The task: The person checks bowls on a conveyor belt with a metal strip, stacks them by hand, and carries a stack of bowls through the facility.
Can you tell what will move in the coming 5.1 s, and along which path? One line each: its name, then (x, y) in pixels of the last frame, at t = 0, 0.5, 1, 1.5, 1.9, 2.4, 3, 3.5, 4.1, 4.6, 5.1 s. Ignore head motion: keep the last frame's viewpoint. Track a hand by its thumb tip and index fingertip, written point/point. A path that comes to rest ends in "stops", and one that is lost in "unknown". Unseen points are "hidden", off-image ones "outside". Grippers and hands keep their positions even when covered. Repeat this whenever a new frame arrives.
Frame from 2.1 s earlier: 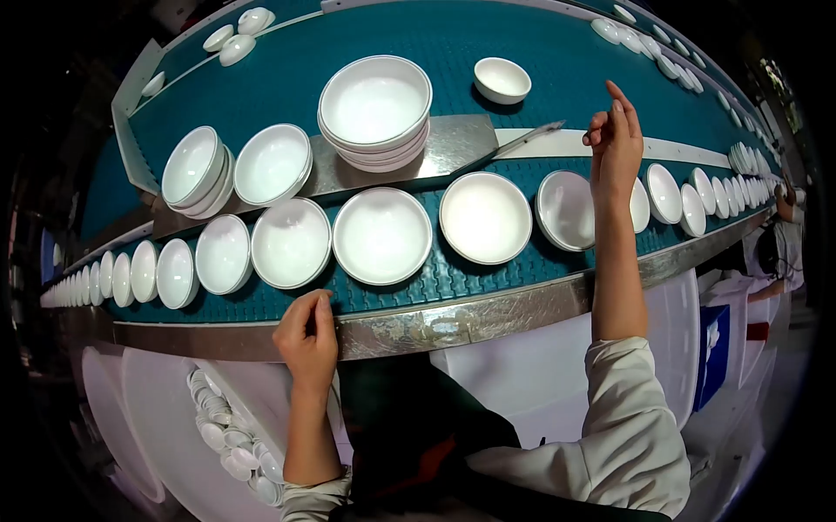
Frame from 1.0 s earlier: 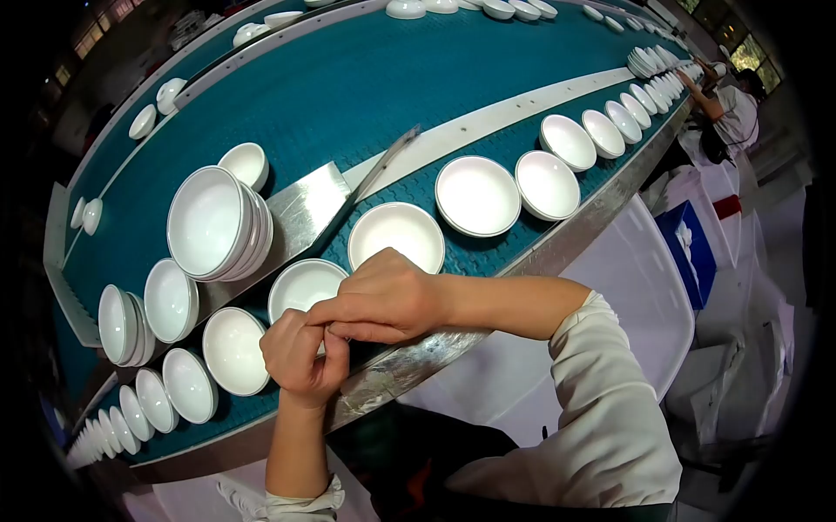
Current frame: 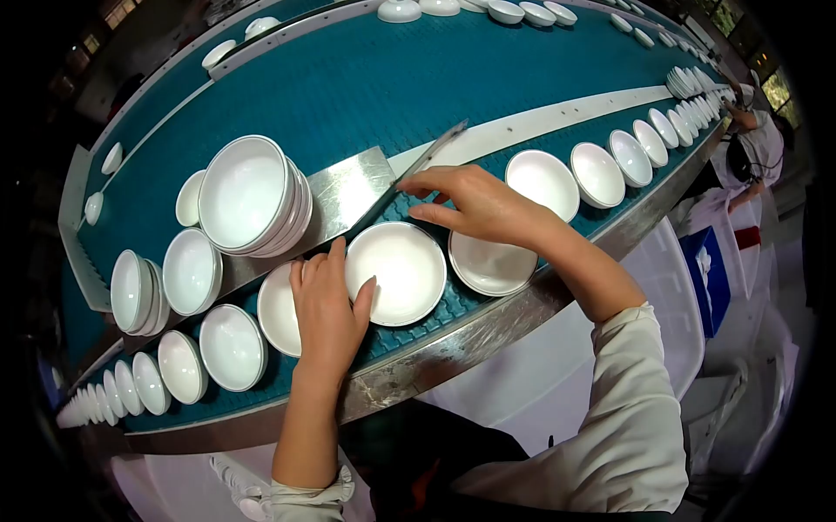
left hand: (365, 282)/(345, 244) (384, 272)/(367, 240) (313, 244)/(308, 233) (366, 270)/(355, 245) (404, 268)/(387, 240) (396, 239)/(393, 224) (391, 236)/(393, 236) (392, 236)/(396, 235) (385, 236)/(389, 236) (391, 238)/(389, 233) (358, 248)/(348, 232)
right hand: (416, 216)/(406, 187) (421, 197)/(419, 186) (438, 187)/(436, 179) (448, 165)/(447, 159) (459, 155)/(456, 149) (468, 293)/(462, 284) (450, 244)/(445, 234) (451, 212)/(443, 196) (450, 198)/(443, 184) (452, 191)/(447, 178) (446, 204)/(445, 195)

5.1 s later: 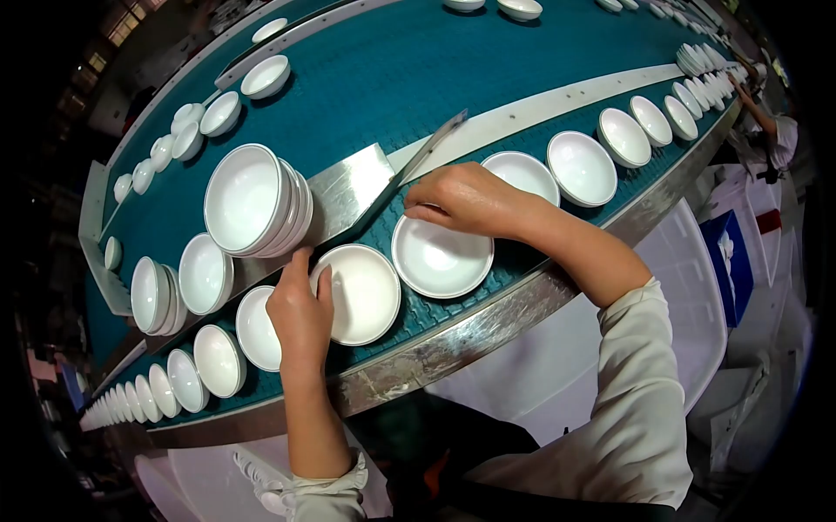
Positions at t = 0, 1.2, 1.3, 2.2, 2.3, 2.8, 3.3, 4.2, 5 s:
left hand: (325, 271)/(313, 254) (410, 248)/(405, 230) (398, 248)/(397, 223) (391, 247)/(388, 208) (396, 239)/(388, 202) (391, 251)/(385, 223) (441, 238)/(429, 205) (408, 244)/(399, 212) (386, 242)/(382, 205)
right hand: (416, 216)/(417, 206) (424, 182)/(430, 174) (419, 189)/(425, 181) (442, 153)/(441, 146) (446, 151)/(447, 143) (473, 162)/(470, 142) (469, 189)/(464, 178) (478, 152)/(471, 137) (498, 154)/(491, 137)

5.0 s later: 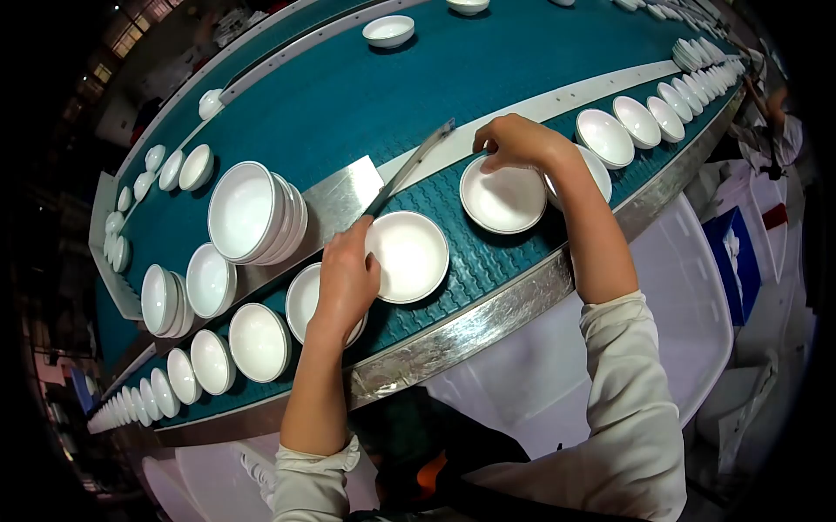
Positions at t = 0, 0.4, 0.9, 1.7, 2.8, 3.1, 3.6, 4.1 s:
left hand: (374, 256)/(369, 220) (408, 256)/(387, 224) (389, 244)/(376, 217) (409, 259)/(397, 230) (377, 244)/(370, 212) (402, 257)/(386, 224) (384, 246)/(380, 213) (370, 247)/(366, 211)
right hand: (484, 165)/(478, 148) (453, 176)/(452, 161) (454, 211)/(447, 201) (438, 163)/(445, 157) (455, 218)/(446, 200) (413, 203)/(411, 192) (422, 192)/(435, 185) (434, 172)/(453, 170)

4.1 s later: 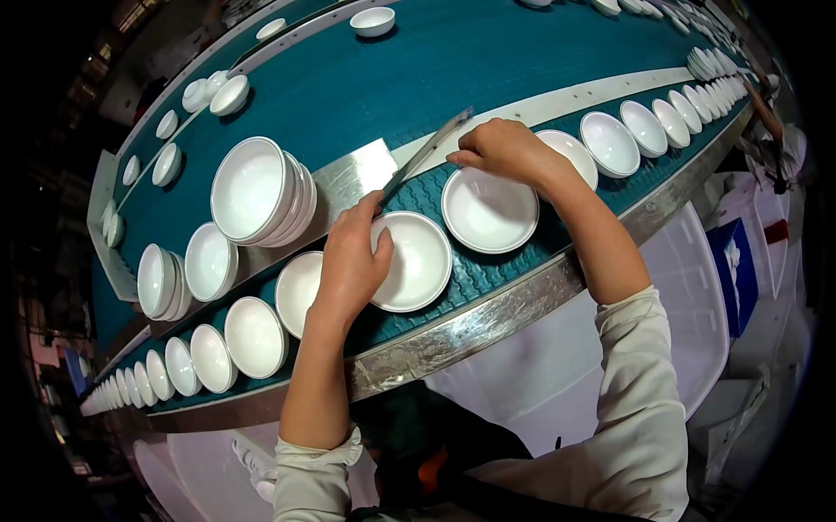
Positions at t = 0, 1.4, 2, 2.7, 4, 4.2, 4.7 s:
left hand: (383, 235)/(380, 197) (399, 228)/(388, 188) (398, 228)/(390, 191) (395, 231)/(389, 195) (401, 233)/(389, 192) (416, 238)/(398, 201) (396, 235)/(388, 191)

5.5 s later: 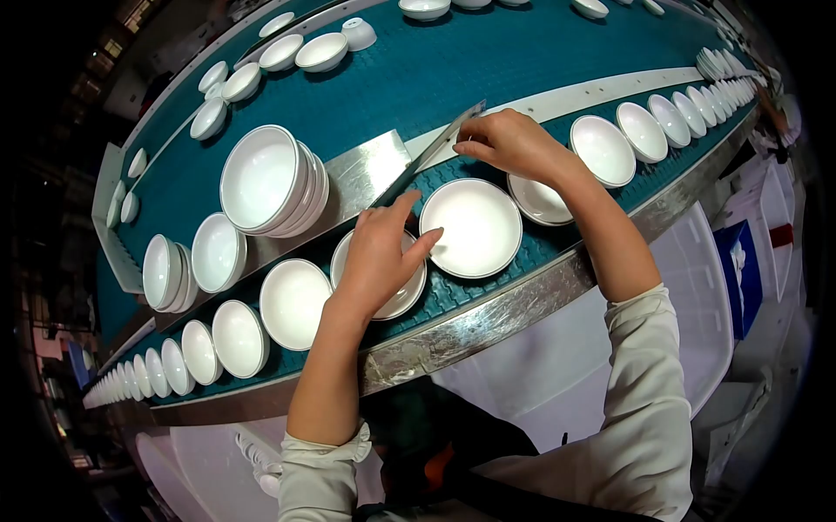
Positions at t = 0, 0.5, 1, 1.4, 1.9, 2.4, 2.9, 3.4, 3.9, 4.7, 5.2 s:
white ceramic bowl: (602, 150) (602, 150) (602, 150) (602, 150) (380, 266) (258, 277) (255, 170) stops
white ceramic bowl: (217, 252) (217, 252) (217, 252) (217, 252) (217, 252) (217, 252) (209, 257) (208, 327) (173, 363) stops
left hand: (420, 234)/(415, 195) (417, 223)/(403, 180) (407, 228)/(403, 186) (411, 239)/(408, 203) (364, 239)/(369, 213) (213, 262)/(210, 250) (226, 267)/(209, 258) (246, 342)/(235, 343) (276, 330)/(255, 302) (405, 220)/(400, 204) (442, 221)/(429, 194)
right hand: (460, 150)/(466, 147) (459, 156)/(467, 155) (468, 146)/(477, 142) (465, 142)/(470, 138) (461, 155)/(465, 148) (449, 147)/(452, 143) (445, 151)/(446, 147) (440, 165)/(439, 157) (436, 152)/(436, 145) (457, 138)/(460, 135) (467, 137)/(468, 134)

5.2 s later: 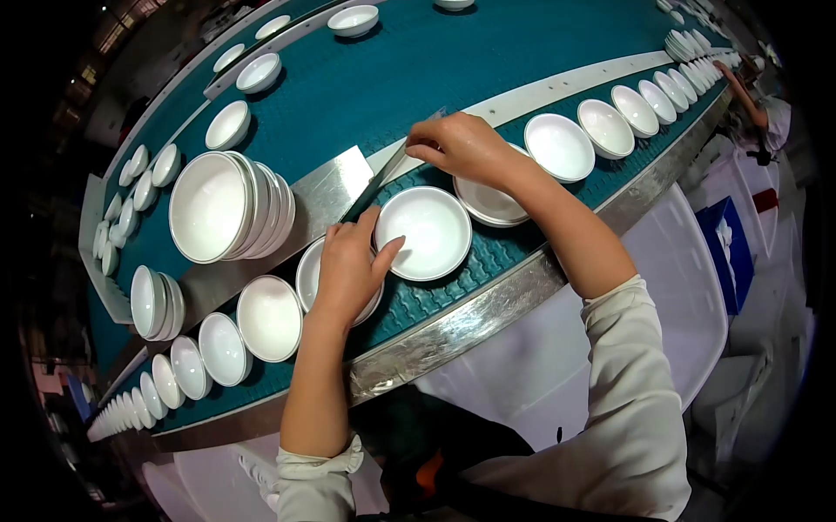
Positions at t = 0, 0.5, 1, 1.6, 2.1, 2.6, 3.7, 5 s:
left hand: (392, 242)/(377, 215) (401, 222)/(389, 190) (373, 229)/(368, 196) (371, 238)/(364, 209) (380, 250)/(373, 225) (377, 236)/(368, 209) (373, 233)/(363, 198) (366, 230)/(367, 198)
right hand: (411, 152)/(414, 148) (424, 152)/(428, 148) (415, 164)/(418, 158) (402, 168)/(405, 161) unknown

